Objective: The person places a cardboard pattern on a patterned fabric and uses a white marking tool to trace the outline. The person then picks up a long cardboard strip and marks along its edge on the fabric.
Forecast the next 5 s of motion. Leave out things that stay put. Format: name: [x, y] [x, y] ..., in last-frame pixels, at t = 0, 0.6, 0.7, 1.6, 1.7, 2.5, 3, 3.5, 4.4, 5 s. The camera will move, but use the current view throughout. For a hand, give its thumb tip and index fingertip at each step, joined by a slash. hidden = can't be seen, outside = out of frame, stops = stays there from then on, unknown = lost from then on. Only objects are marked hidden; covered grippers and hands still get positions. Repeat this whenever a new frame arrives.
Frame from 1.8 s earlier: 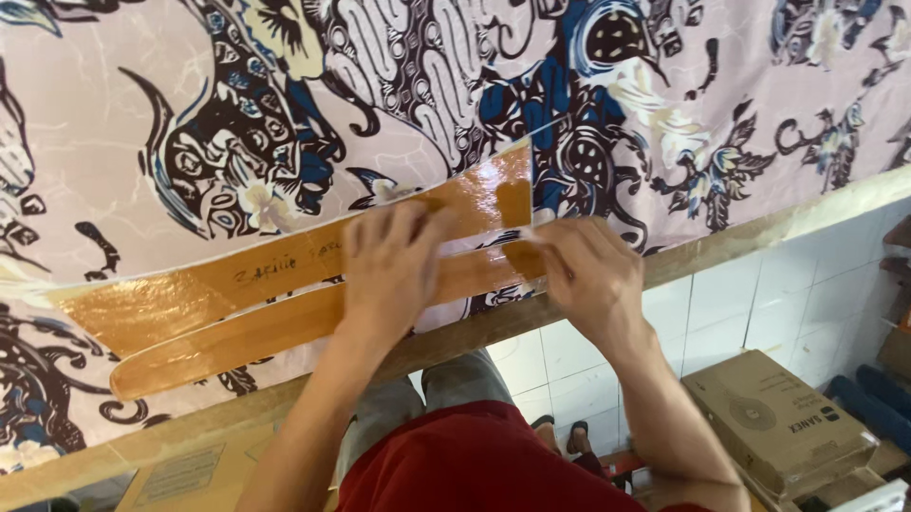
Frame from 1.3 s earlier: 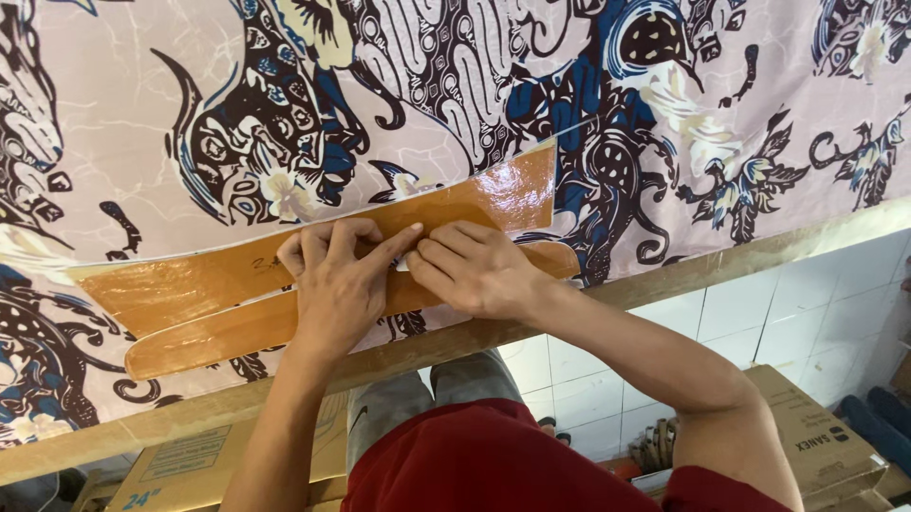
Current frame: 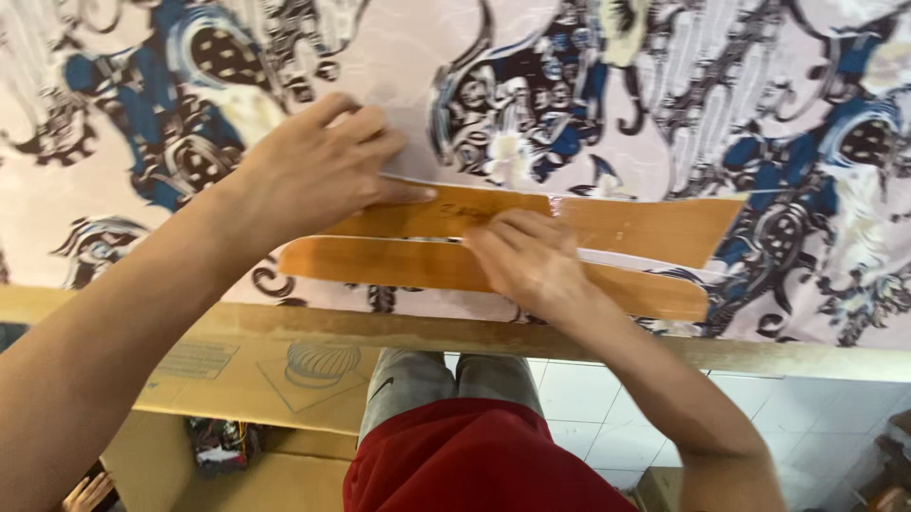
white tailor's chalk: [458, 240] [415, 229] [420, 217] [323, 220] [331, 224] hidden hidden hidden hidden hidden
narrow orange cardboard strip with rounded ends: [487, 270] [487, 270] [487, 270] [487, 270] [487, 270] [458, 270] [456, 270] [461, 274] [460, 262] [466, 260]
left hand: [370, 187]/[418, 189] [415, 203]/[432, 190] [437, 231]/[439, 211] [450, 228]/[451, 182] [469, 243]/[459, 193] [274, 272]/[232, 259] [251, 292]/[222, 296] [249, 294]/[229, 299] [240, 259]/[227, 261] [248, 254]/[233, 260]
right hand: [478, 240]/[473, 236] [425, 225]/[417, 221] [420, 219]/[421, 204] [317, 215]/[319, 194] [324, 228]/[327, 203] [685, 298]/[712, 290] [683, 288]/[688, 294] [682, 284]/[689, 294] [691, 282]/[698, 291] [696, 288]/[704, 296]

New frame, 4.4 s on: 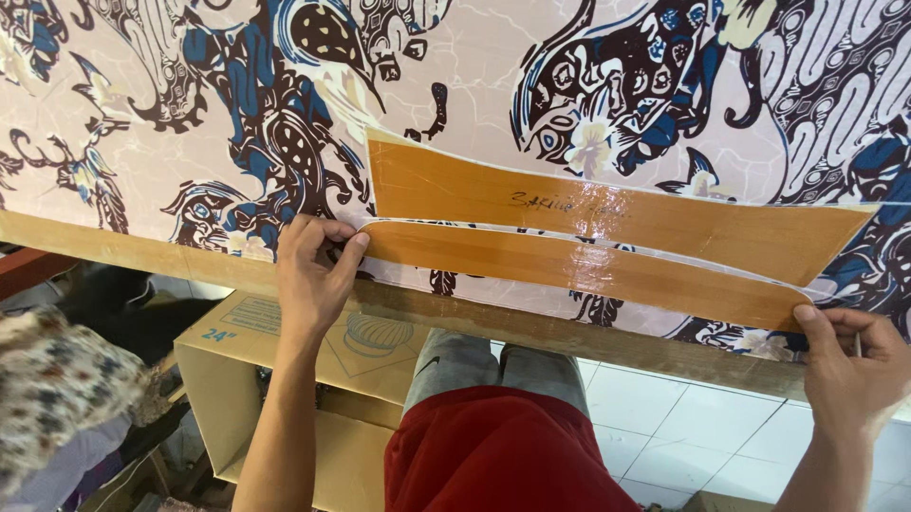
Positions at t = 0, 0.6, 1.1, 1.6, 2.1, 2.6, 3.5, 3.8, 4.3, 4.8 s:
white tailor's chalk: hidden hidden hidden hidden [838, 350] [585, 257] [409, 260] [356, 261] [415, 238] [690, 270]
left hand: [360, 236]/[349, 237] [367, 233]/[354, 237] [358, 263]/[343, 266] [359, 258]/[346, 260] [537, 313]/[543, 284] [565, 334]/[579, 287] [568, 345]/[574, 298] [572, 342]/[584, 302] [569, 331]/[576, 278] [632, 348]/[634, 296]
right hand: [810, 317]/[817, 327] [813, 324]/[822, 334] [818, 324]/[829, 331] [813, 324]/[823, 333] [794, 323]/[818, 314] [613, 275]/[604, 253] [363, 252]/[369, 254] [382, 259]/[369, 253] [440, 250]/[430, 233] [693, 286]/[711, 272]

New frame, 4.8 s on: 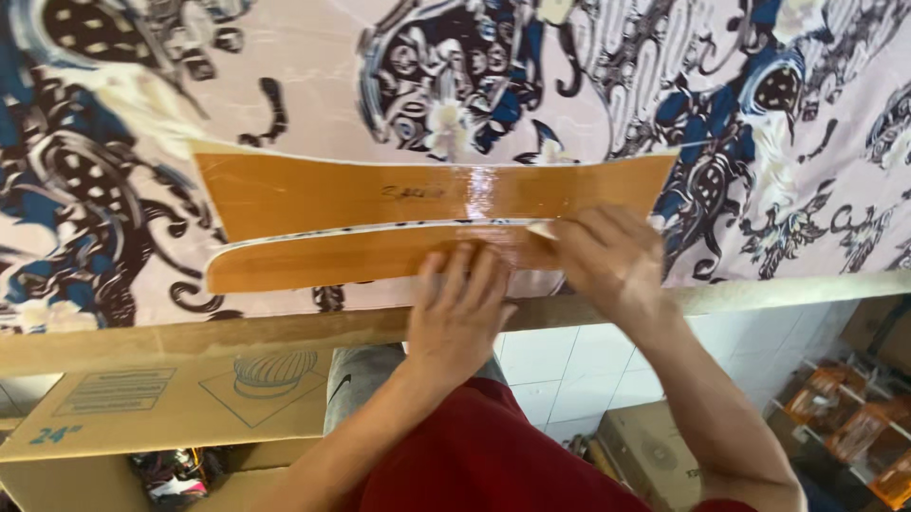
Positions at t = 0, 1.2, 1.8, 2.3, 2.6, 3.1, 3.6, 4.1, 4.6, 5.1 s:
white tailor's chalk: [541, 229] [633, 298] [557, 295] [604, 297] [562, 284] [382, 287] [381, 355] [381, 413] [492, 320] [613, 220]
narrow orange cardboard strip with rounded ends: [434, 249] [434, 249] [434, 249] [434, 249] [434, 249] [434, 249] [434, 249] [427, 263] [569, 243] [387, 186]
left hand: [513, 310]/[504, 262] [519, 289]/[555, 269] [511, 283]/[553, 265] [455, 295]/[493, 258] [264, 288]/[349, 259] [279, 257]/[357, 247] [283, 240]/[327, 241] [385, 294]/[390, 253] [455, 292]/[450, 279] [151, 132]/[123, 105]
right hand: [547, 243]/[557, 227] [643, 303]/[643, 293] [580, 308]/[572, 297] [636, 309]/[621, 295] [587, 284]/[583, 278] [397, 286]/[392, 280] [153, 330]/[134, 311] [381, 399]/[373, 399] [448, 405]/[433, 373] [641, 208]/[647, 203]

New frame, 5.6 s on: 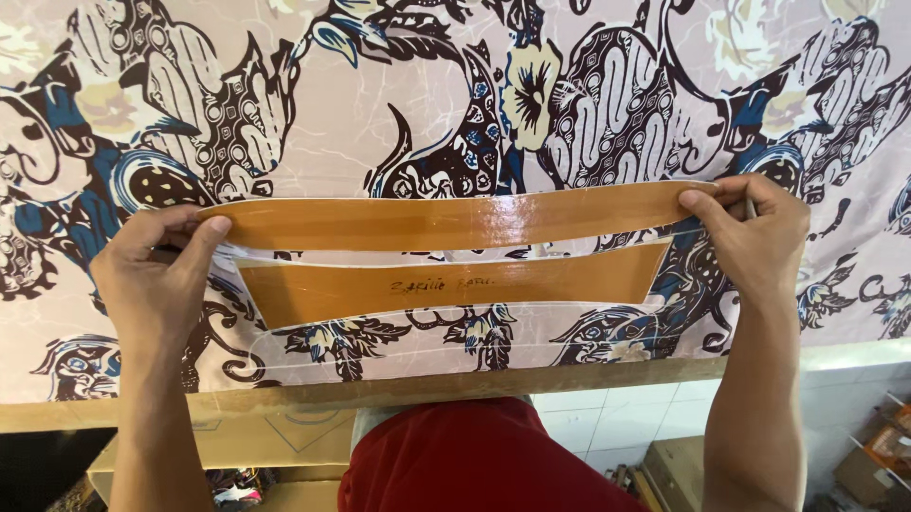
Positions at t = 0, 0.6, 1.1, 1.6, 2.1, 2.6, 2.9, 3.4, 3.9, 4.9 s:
left hand: [217, 222]/[202, 217] [215, 226]/[197, 228] [222, 233]/[200, 236] [223, 232]/[197, 232] [216, 218]/[194, 214] [218, 216]/[193, 212] [219, 215]/[190, 211] [222, 216]/[194, 211] [235, 230]/[211, 226] [234, 235]/[216, 231]
right hand: [688, 192]/[698, 192] [681, 198]/[701, 197] [691, 207]/[721, 198] [684, 201]/[708, 197] [702, 200]/[717, 211] [707, 207]/[718, 210] [708, 211]/[726, 208] [706, 209]/[728, 210] [713, 210]/[739, 203] [698, 200]/[725, 198]

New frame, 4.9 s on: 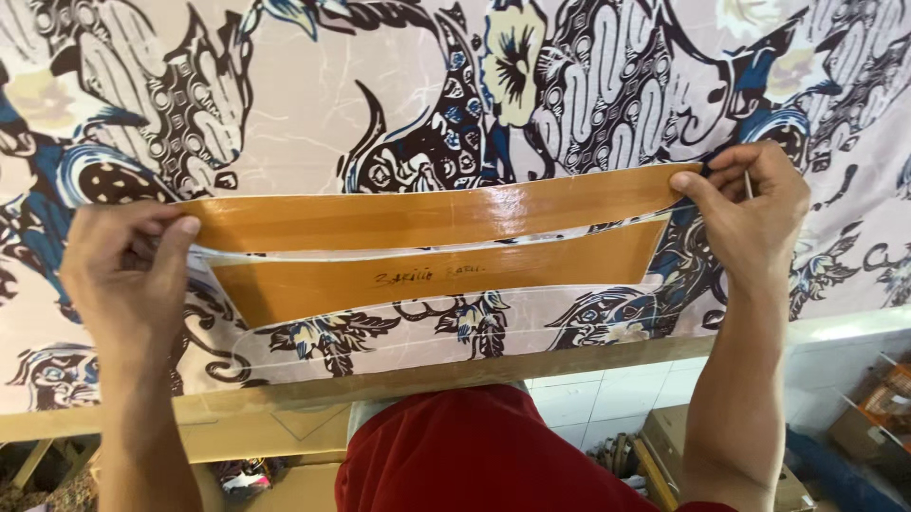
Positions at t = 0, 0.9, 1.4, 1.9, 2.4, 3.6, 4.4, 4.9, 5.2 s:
white tailor's chalk: [747, 185] [488, 187] [404, 183] [157, 188] [210, 165] [493, 206] [411, 184] [623, 188] [744, 190]
narrow orange cardboard strip with rounded ends: [444, 218] [426, 203] stops
left hand: [187, 227]/[166, 224] [463, 274]/[455, 214] [458, 279]/[453, 216] [441, 283]/[448, 226] [443, 281]/[456, 222] [529, 271]/[516, 228] [535, 280]/[529, 235] [548, 269]/[553, 216] [576, 236]/[603, 201]
right hand: [681, 175]/[708, 171] [495, 193]/[501, 182] [428, 179]/[421, 179] [187, 189]/[170, 187] [217, 167]/[201, 147] [489, 218]/[492, 196] [446, 204]/[439, 184] [788, 141]/[759, 155] [728, 192]/[751, 177]

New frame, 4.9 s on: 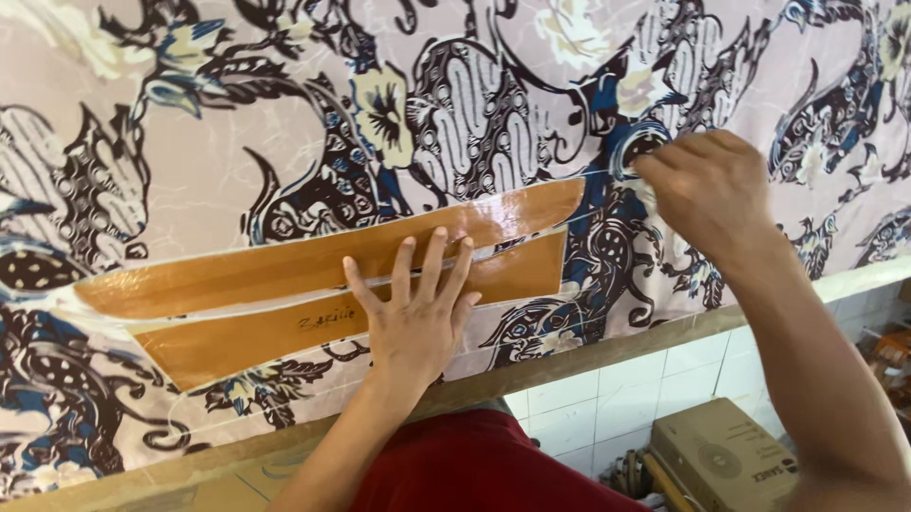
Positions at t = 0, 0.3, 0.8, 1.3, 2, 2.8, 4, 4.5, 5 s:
white tailor's chalk: [519, 211] [624, 196] [595, 181] [635, 225] [530, 240] [502, 247] [252, 298] [80, 295] [90, 302]
left hand: [474, 292]/[468, 244] [494, 258]/[510, 223] [494, 237]/[541, 212] [486, 244]/[529, 215] [456, 250]/[495, 220] [149, 309]/[235, 264] [273, 274]/[308, 236] [308, 306]/[276, 257] [322, 294]/[292, 247]
right hand: [653, 148]/[634, 163] [613, 199]/[627, 184] [586, 180]/[605, 163] [620, 223]/[644, 204] [541, 242]/[535, 236] [532, 240]/[517, 234] [248, 299]/[244, 287] [72, 297]/[61, 269] [108, 317]/[95, 307]

